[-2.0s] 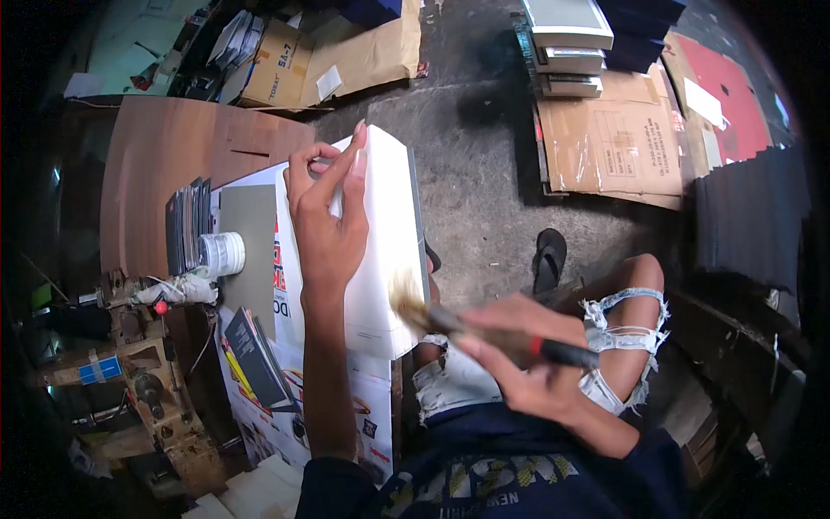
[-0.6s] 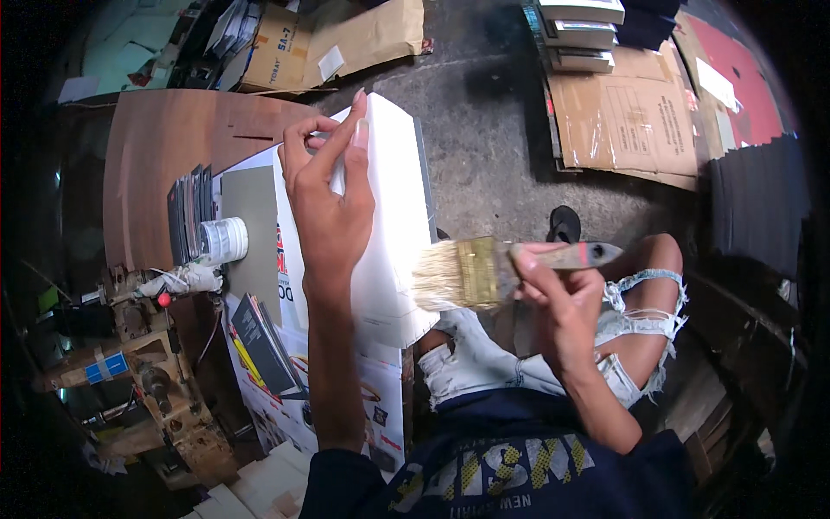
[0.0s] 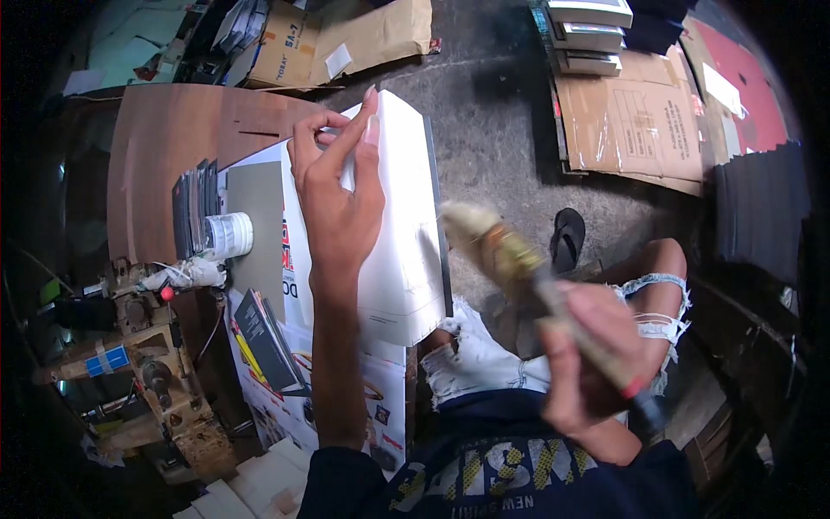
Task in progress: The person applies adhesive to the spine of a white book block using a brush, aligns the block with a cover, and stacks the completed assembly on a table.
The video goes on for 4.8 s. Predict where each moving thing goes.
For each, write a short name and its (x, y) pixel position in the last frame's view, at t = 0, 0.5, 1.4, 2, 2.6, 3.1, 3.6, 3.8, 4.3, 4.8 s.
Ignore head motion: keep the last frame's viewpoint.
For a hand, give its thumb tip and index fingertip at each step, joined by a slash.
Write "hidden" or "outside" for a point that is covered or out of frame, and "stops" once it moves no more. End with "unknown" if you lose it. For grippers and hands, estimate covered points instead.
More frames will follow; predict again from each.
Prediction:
wide glue brush with red and black handle: (545, 296) (459, 373) (543, 185) (548, 194) (512, 235) (493, 294) (486, 331) (508, 392) (563, 318) (511, 148)
left hand: (370, 137)/(373, 98) (368, 144)/(374, 100) (371, 146)/(375, 102) (370, 149)/(375, 103) (365, 138)/(363, 105) (363, 132)/(358, 108) (362, 134)/(365, 96) (358, 137)/(361, 100) (356, 139)/(353, 113) (360, 142)/(361, 109)
right hand: (536, 329)/(570, 291) (458, 390)/(459, 343) (494, 193)/(510, 160) (522, 189)/(527, 167) (490, 234)/(491, 226) (481, 309)/(486, 275) (480, 344)/(484, 312) (510, 405)/(502, 379) (541, 327)/(546, 290) (485, 162)/(490, 133)

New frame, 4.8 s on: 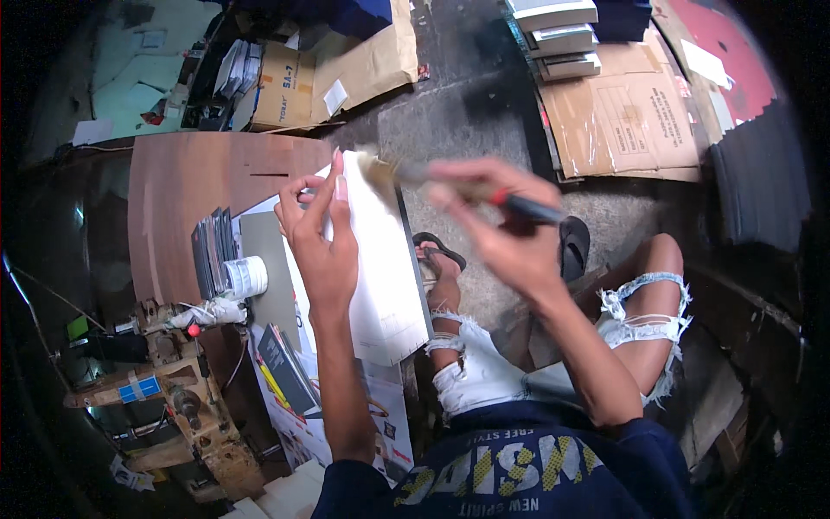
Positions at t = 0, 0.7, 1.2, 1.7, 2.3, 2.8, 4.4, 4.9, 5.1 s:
wide glue brush with red and black handle: (456, 186) (436, 137) (411, 85) (454, 154) (419, 86) (466, 175) (483, 360) (547, 255) (441, 106)
thick white book block: (370, 259) (373, 261) (373, 263) (373, 264) (374, 259) (371, 259) (363, 264) (349, 270) (346, 266)
left hand: (340, 194)/(337, 165) (344, 196)/(341, 162) (345, 204)/(340, 168) (342, 203)/(338, 167) (344, 196)/(341, 162) (344, 192)/(341, 161) (348, 192)/(346, 153) (354, 183)/(328, 154) (359, 178)/(339, 153)
right hand: (435, 202)/(436, 176) (432, 139)/(445, 114) (405, 91)/(416, 70) (430, 148)/(453, 149) (418, 78)/(442, 86) (443, 176)/(456, 163) (451, 386)/(447, 373) (478, 305)/(490, 290) (389, 137)/(421, 120)

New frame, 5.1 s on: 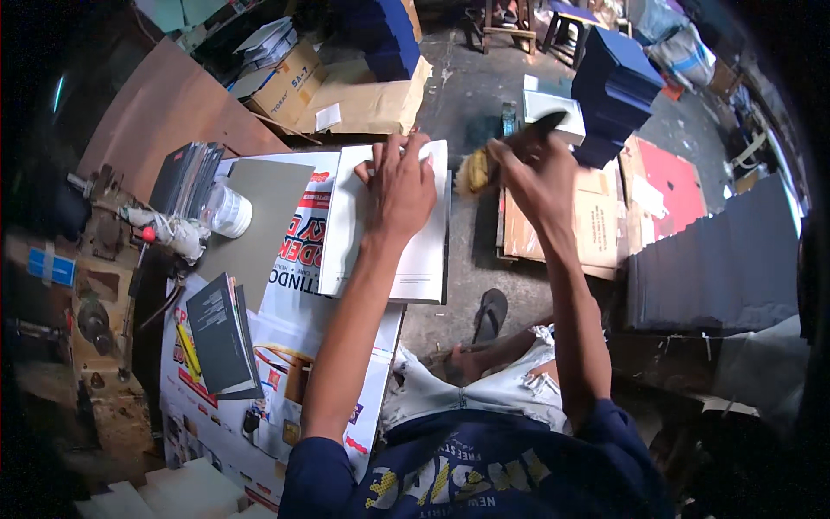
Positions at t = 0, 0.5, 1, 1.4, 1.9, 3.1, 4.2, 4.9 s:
wide glue brush with red and black handle: (506, 151) outside (211, 161) (242, 169) (210, 202) stops
left hand: (425, 166)/(423, 142) (413, 171)/(405, 141) (301, 235)/(309, 246) (329, 227)/(332, 237) (337, 224)/(336, 234) (335, 228)/(337, 235) (346, 225)/(341, 230) (332, 231)/(333, 236)
right hand: (496, 147)/(508, 150) outside (192, 162)/(208, 145) (221, 187)/(233, 160) (80, 161)/(69, 151) (95, 196)/(82, 190) (109, 198)/(93, 186) (125, 238)/(105, 225)

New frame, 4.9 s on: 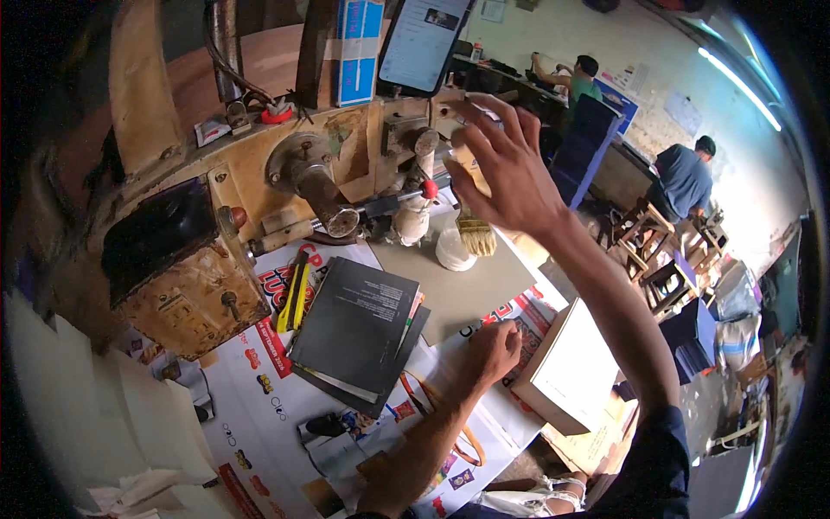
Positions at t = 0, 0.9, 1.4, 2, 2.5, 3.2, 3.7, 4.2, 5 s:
thick white book block: (571, 368) (571, 368) (571, 368) (571, 368) (571, 368) (571, 368) (571, 368) (571, 368) (576, 385)
black cover board with grey, white-edged inside: (354, 326) (354, 326) (372, 351) (308, 339) (529, 421) (599, 367) (585, 369) (573, 363) (579, 373)
left hand: (520, 335)/(514, 338) (535, 308)/(516, 285) (392, 418)/(368, 369) (270, 393)/(263, 380) (385, 425)/(386, 402) (556, 357)/(557, 337) (544, 373)/(547, 343) (540, 370)/(531, 336) (548, 389)/(535, 357)
right hand: (460, 176)/(460, 139) (489, 512)/(496, 508) outside outside (573, 456)/(612, 409) (609, 399)/(601, 398) (594, 404)/(597, 400) (558, 440)/(554, 430) (556, 408)/(544, 408)

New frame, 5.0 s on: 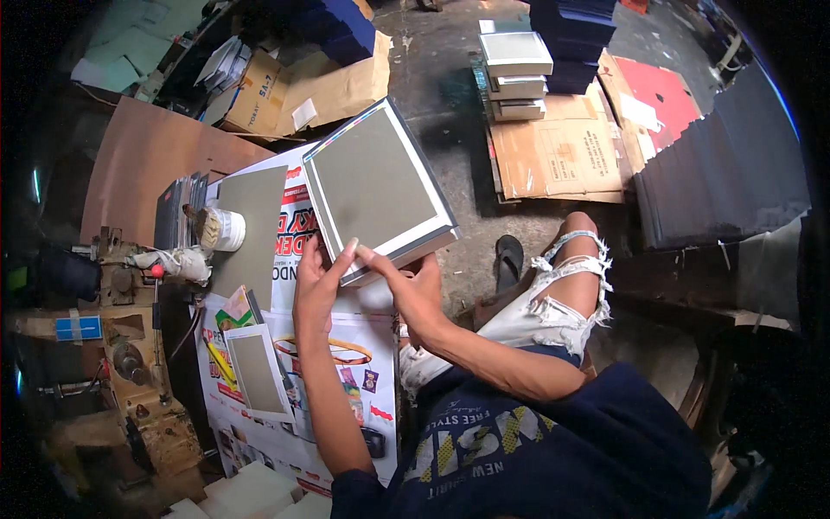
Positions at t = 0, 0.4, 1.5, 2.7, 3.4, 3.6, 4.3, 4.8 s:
thick white book block: (381, 205) (401, 207) (352, 245) (353, 255) (370, 262) (365, 271) (321, 320) (316, 382)
black cover board with grey, white-edged inside: (376, 188) (413, 191) (336, 280) (340, 312) (352, 286) (369, 277) (339, 287) (378, 387)
left hand: (353, 246)/(332, 225) (319, 180)/(332, 185) (288, 287)/(286, 293) (280, 339)/(267, 317) (298, 302)/(294, 297) (317, 293)/(316, 288) (301, 328)/(305, 317) (310, 415)/(299, 407)
right hand: (371, 256)/(400, 242) (457, 236)/(450, 229) (393, 310)/(425, 250) (405, 304)/(429, 255) (408, 320)/(422, 279) (425, 305)/(428, 268) (411, 283)/(405, 262) (394, 336)/(345, 282)

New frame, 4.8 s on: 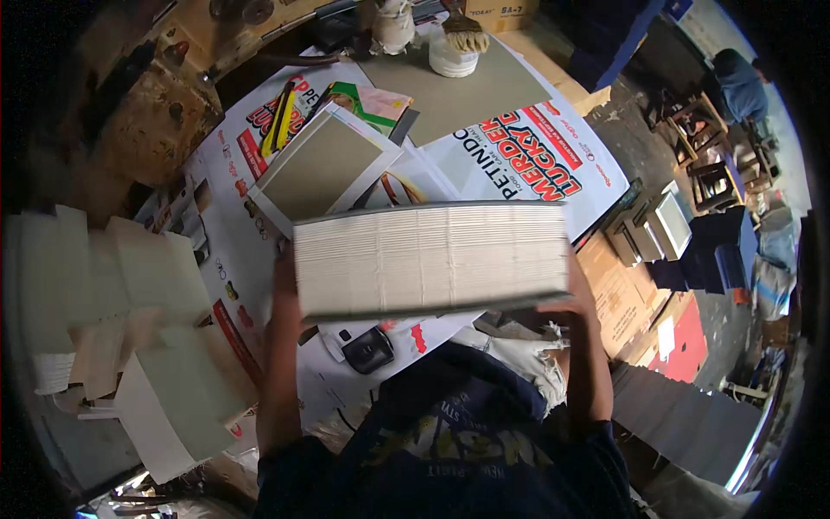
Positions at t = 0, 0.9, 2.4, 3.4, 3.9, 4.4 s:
thick white book block: (432, 259) (449, 263) (619, 279) (691, 279) (680, 238) (678, 231)
black cover board with grey, white-edged inside: (434, 311) (455, 315) (628, 299) (692, 279) (682, 240) (680, 232)
left hand: (310, 257)/(300, 236) (362, 289)/(339, 242) (669, 268)/(652, 224) (685, 267)/(659, 240) (673, 260)/(658, 257) (679, 247)/(663, 246)
right hand: (525, 301)/(528, 223) (528, 311)/(542, 235) (609, 351)/(591, 323) (710, 293)/(702, 295) (696, 228)/(690, 222) (687, 221)/(681, 215)

